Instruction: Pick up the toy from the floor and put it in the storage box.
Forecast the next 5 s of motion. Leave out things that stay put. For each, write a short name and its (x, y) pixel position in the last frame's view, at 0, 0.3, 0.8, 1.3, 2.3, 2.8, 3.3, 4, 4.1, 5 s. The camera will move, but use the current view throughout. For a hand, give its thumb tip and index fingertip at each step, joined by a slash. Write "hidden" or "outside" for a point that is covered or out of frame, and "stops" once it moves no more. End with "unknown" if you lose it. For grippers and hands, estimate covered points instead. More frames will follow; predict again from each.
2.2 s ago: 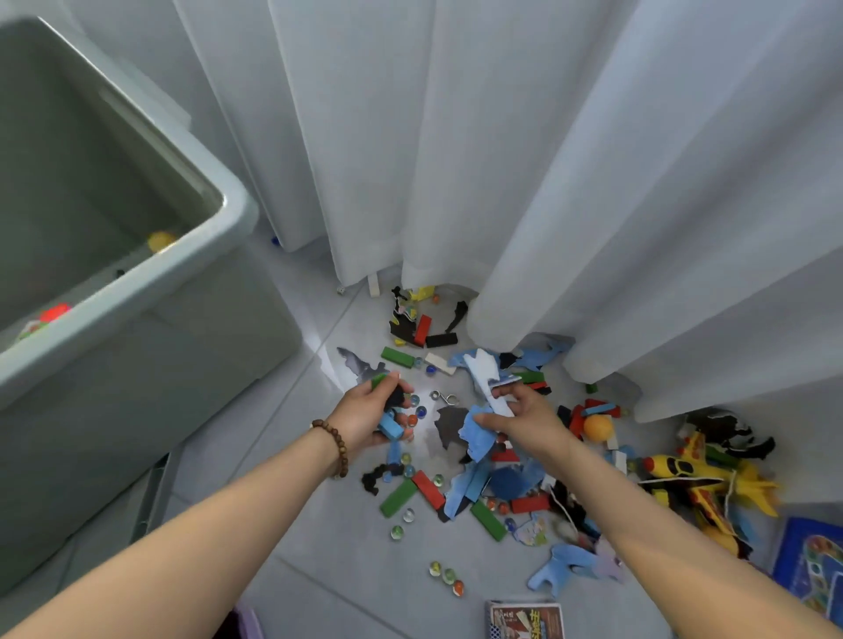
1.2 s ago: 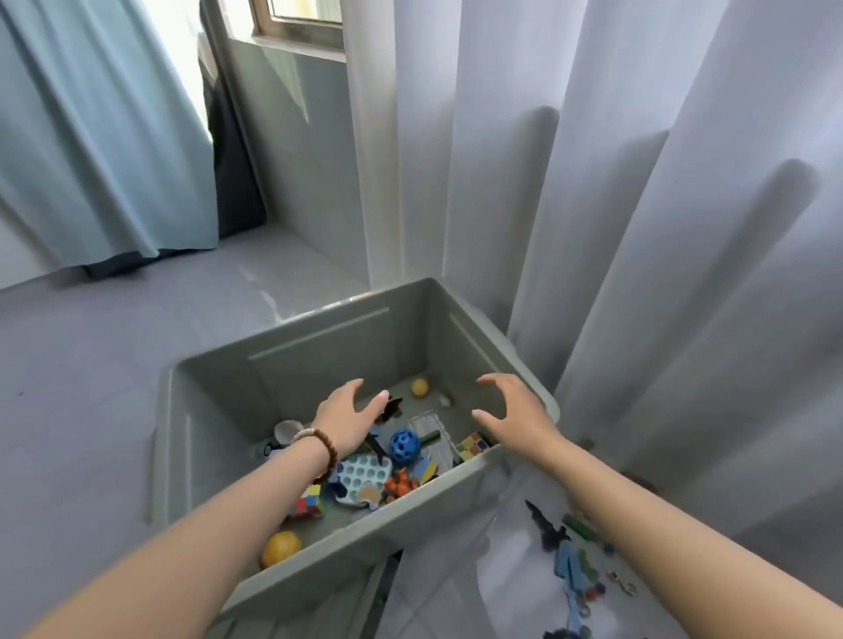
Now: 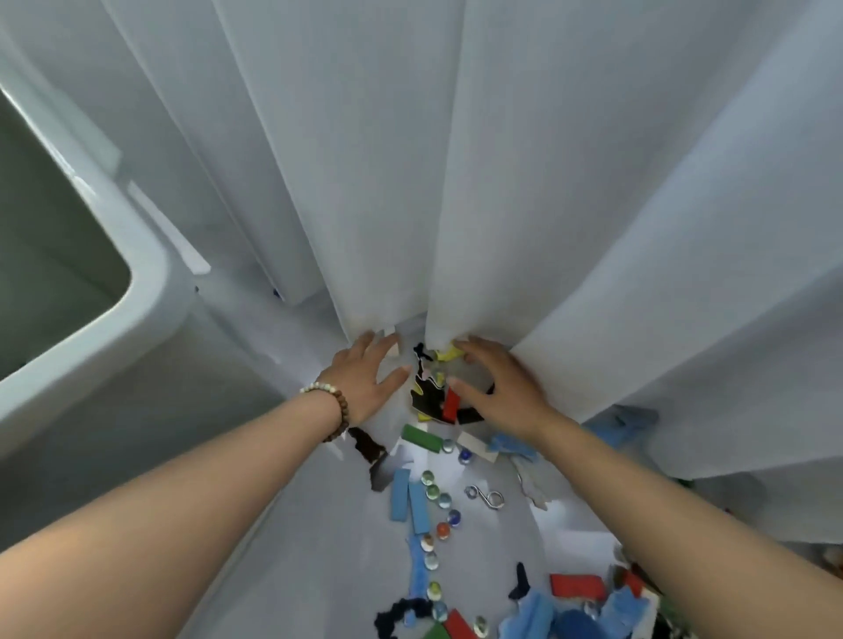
yellow boxy toy: (449, 353) (444, 343) (444, 352) (464, 378) (467, 377) (467, 377) (463, 368) (492, 511) (495, 519) (496, 531)
black flat animal pieces: (427, 391) (427, 391) (427, 391) (430, 393) (428, 390) (428, 390) (430, 393) (450, 497) (449, 504) (448, 474)
red wooden block: (450, 404) (450, 404) (450, 404) (450, 404) (450, 404) (450, 404) (450, 404) (478, 548) stops
left hand: (408, 365)/(397, 329) (419, 338)/(406, 320) (413, 339)/(406, 322) (425, 388)/(418, 363) (411, 318)/(404, 298) (404, 323)/(404, 303) (421, 371)/(423, 346) (446, 511)/(446, 461) (439, 513)/(438, 461) (370, 432)/(368, 433)
right hand: (448, 376)/(452, 338) (423, 345)/(423, 317) (415, 349)/(413, 329) (445, 373)/(435, 360) (442, 324)/(434, 280) (441, 320)/(427, 281) (431, 366)/(429, 340) (459, 507)/(457, 468) (459, 514)/(462, 474) (434, 481)/(450, 454)

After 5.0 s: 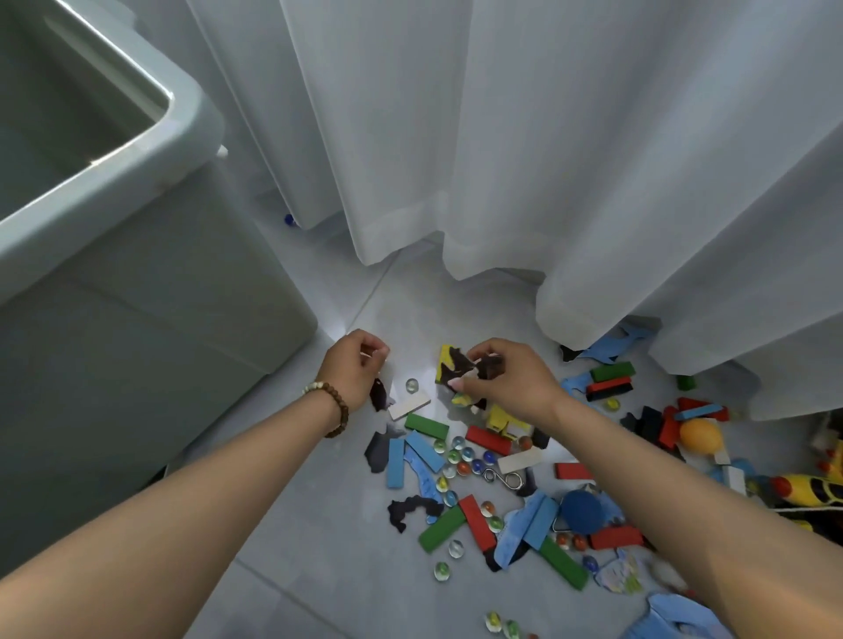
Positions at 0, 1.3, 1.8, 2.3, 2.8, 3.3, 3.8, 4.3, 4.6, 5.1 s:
yellow boxy toy: (506, 422) (503, 406) (433, 38) outside outside stops
black flat animal pieces: (461, 368) (547, 412) outside hidden hidden hidden hidden hidden hidden hidden
handful of glass marbles: (468, 458) (468, 458) (468, 458) (468, 458) (468, 458) (468, 458) (461, 463) (464, 448) (464, 449) (465, 426)
left hand: (385, 342)/(383, 345) (495, 392)/(501, 400) (470, 14)/(451, 82) outside outside (444, 450)/(446, 416) (452, 468)/(457, 433) (460, 461)/(458, 428) (458, 448)/(456, 429) (440, 404)/(448, 405)
right hand: (447, 379)/(462, 358) (520, 394)/(535, 406) (545, 29)/(527, 74) outside/(12, 93) (268, 169)/(249, 82) (491, 475)/(489, 440) (467, 481)/(455, 457) (471, 458)/(462, 447) (477, 451)/(467, 438) (478, 427)/(475, 414)

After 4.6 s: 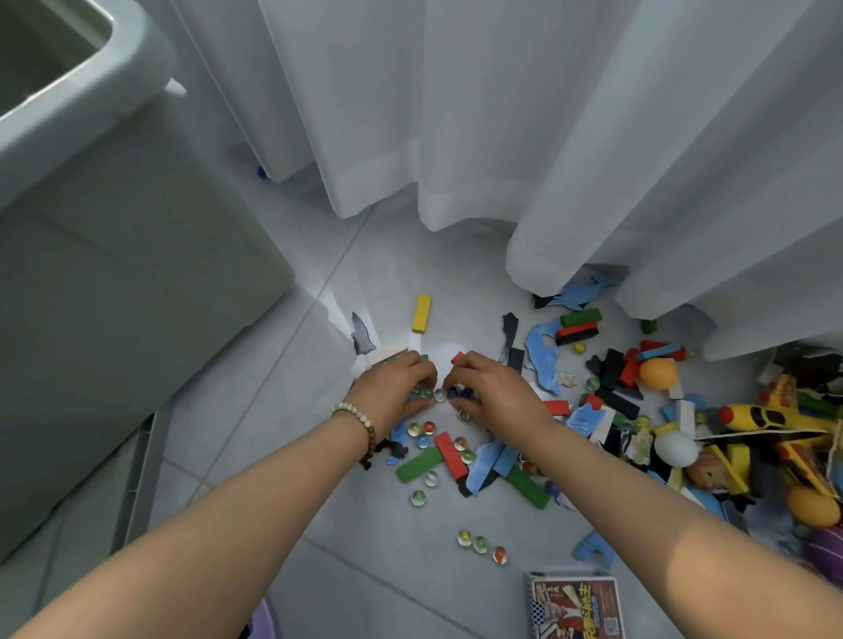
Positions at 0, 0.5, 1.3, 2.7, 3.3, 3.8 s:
handful of glass marbles: (440, 391) (439, 369) (357, 391) outside hidden hidden
left hand: (434, 390)/(432, 373) (415, 349)/(424, 350) (364, 344)/(366, 382) outside outside (392, 357)/(376, 322)
right hand: (452, 392)/(443, 381) (452, 370)/(449, 358) (410, 388)/(405, 368) outside (368, 133)/(356, 80) (461, 362)/(474, 341)

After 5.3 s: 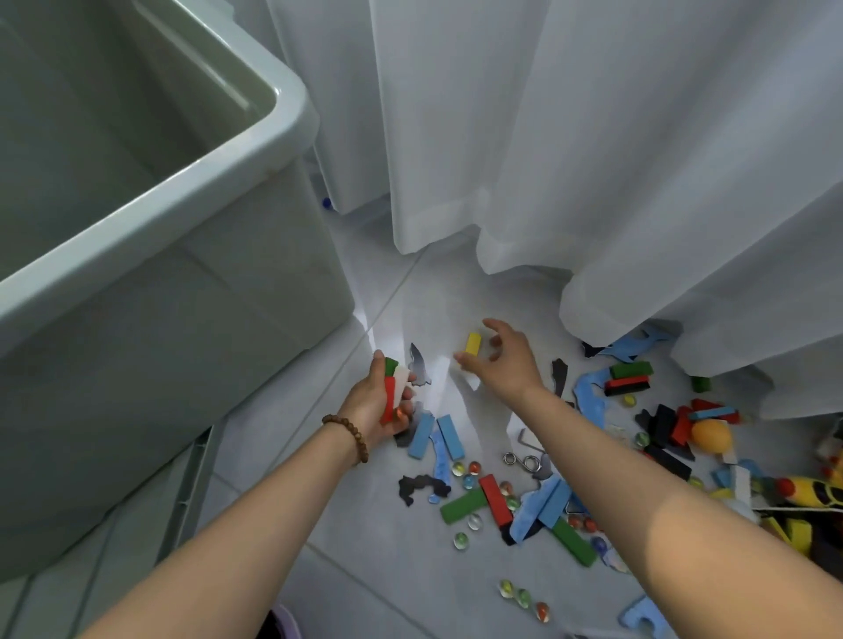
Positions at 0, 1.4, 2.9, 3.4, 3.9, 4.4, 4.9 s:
red wooden block: (389, 399) (393, 437) hidden hidden hidden hidden hidden
green wooden block: (390, 366) (403, 414) hidden hidden hidden hidden hidden
white wooden block: (400, 387) (404, 433) hidden hidden hidden hidden hidden
yellow wooden block: (472, 347) (439, 422) hidden hidden hidden hidden hidden
light blue wooden block: (421, 436) (406, 446) hidden hidden hidden hidden hidden
light blue wooden block: (450, 436) (427, 412) hidden hidden hidden hidden hidden
small bunch of glass marbles: (466, 473) (466, 473) (466, 473) (466, 473) (466, 473) (414, 508) (405, 496)
left hand: (378, 348)/(415, 378) (395, 389)/(422, 412) (181, 62)/outside (360, 568)/(364, 509) (405, 524)/(416, 466) (426, 514)/(423, 496) (401, 469)/(414, 477)
right hand: (455, 351)/(479, 322) (429, 415)/(428, 417) (383, 226)/(382, 155) (430, 525)/(428, 484) (476, 533)/(481, 513) (456, 550)/(447, 523) (463, 515)/(460, 497)

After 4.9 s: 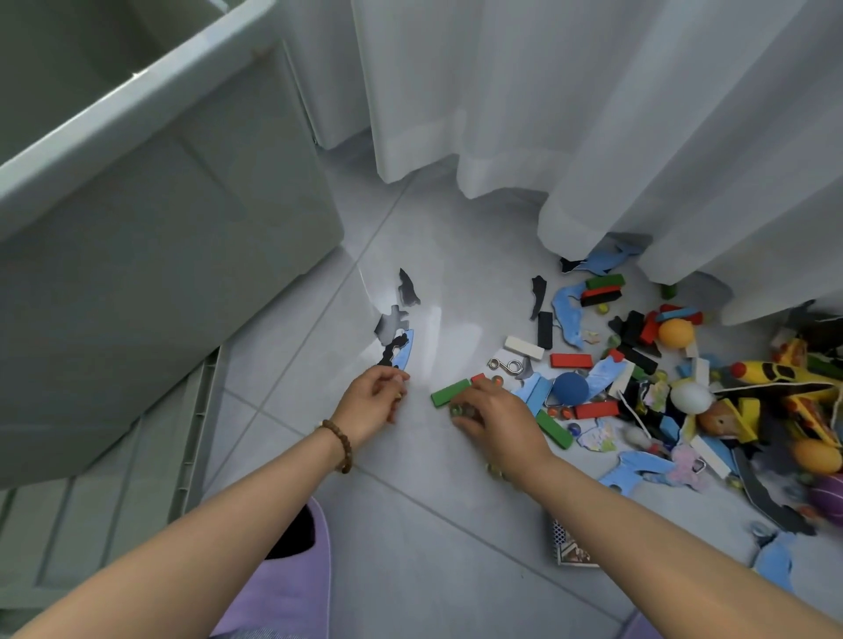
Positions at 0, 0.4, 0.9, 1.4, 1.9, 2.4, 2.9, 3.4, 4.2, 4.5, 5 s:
small bunch of glass marbles: (400, 392) (391, 377) (348, 342) (343, 356) (350, 368) (351, 381) (351, 393) (349, 393) outside hidden hidden
gray flat shark piece: (407, 287) (407, 287) (408, 288) (399, 293) (399, 301) (399, 309) (405, 357) (403, 372) outside hidden hidden
gray flat animal piece: (390, 324) (390, 324) (390, 324) (390, 324) (396, 321) (390, 318) (398, 362) (395, 376) outside hidden hidden
black curved flat piece: (393, 349) (393, 349) (393, 349) (393, 349) (393, 349) (393, 349) (387, 376) (387, 380) hidden hidden hidden
light blue flat animal piece: (403, 349) (403, 349) (403, 349) (403, 349) (403, 349) (403, 349) (390, 377) (390, 380) outside hidden hidden
left hand: (395, 375)/(407, 380) (395, 342)/(424, 351) (362, 323)/(381, 336) (360, 338)/(371, 317) (363, 354)/(375, 320) (351, 356)/(357, 318) (363, 382)/(382, 350) (364, 382)/(384, 353) outside outside (466, 156)/(469, 123)
right hand: (453, 409)/(450, 397) (388, 374)/(387, 357) (405, 294)/(424, 287) (405, 291)/(407, 287) (382, 326)/(402, 302) (388, 302)/(405, 287) (387, 365)/(404, 326) (391, 373)/(413, 345) outside outside (580, 266)/(585, 229)

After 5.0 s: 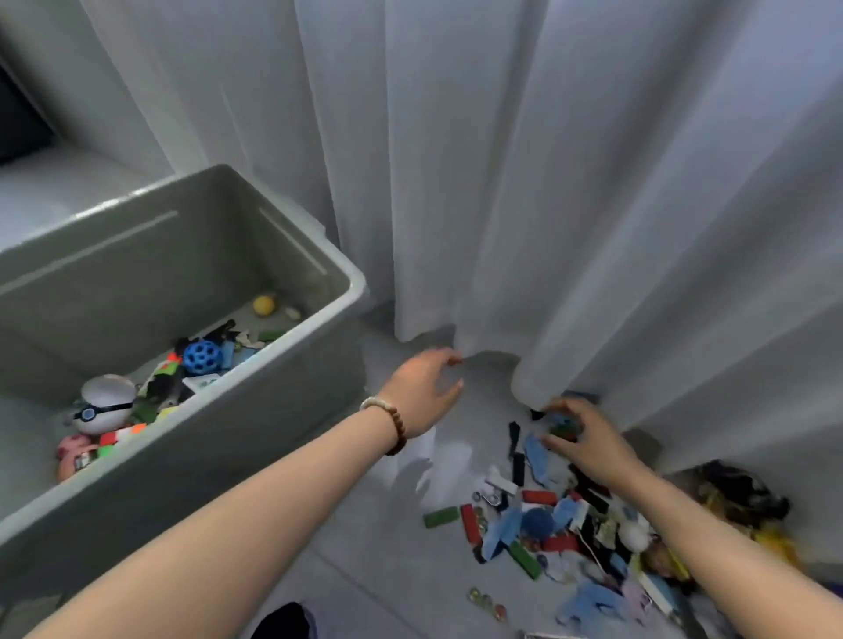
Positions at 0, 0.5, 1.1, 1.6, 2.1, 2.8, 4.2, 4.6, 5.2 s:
orange ping-pong ball: (623, 482) (623, 482) (623, 482) (624, 481) (638, 494) (639, 499) hidden hidden hidden
white ping-pong ball: (635, 535) (635, 535) (636, 536) (678, 528) (725, 610) (759, 595) hidden hidden hidden
orange ping-pong ball: hidden (746, 603) (746, 603) (746, 603) (739, 603) (782, 604) hidden hidden hidden
round dark blue toy: (537, 523) (537, 523) (533, 517) (606, 476) (615, 488) (610, 495) hidden hidden hidden
left hand: (461, 378)/(464, 353) (512, 509)/(509, 494) (558, 493)/(557, 500) (635, 491)/(640, 460) (656, 510)/(646, 479) (666, 511)/(647, 483) (259, 362)/(266, 338) (458, 511)/(445, 473) (454, 520)/(444, 510)
right hand: (536, 438)/(539, 412) (533, 534)/(532, 499) (624, 532)/(632, 505) (675, 536)/(690, 517) (728, 617)/(736, 596) (753, 605)/(765, 585) (411, 387)/(419, 344) (539, 540)/(543, 495) (504, 541)/(513, 500)

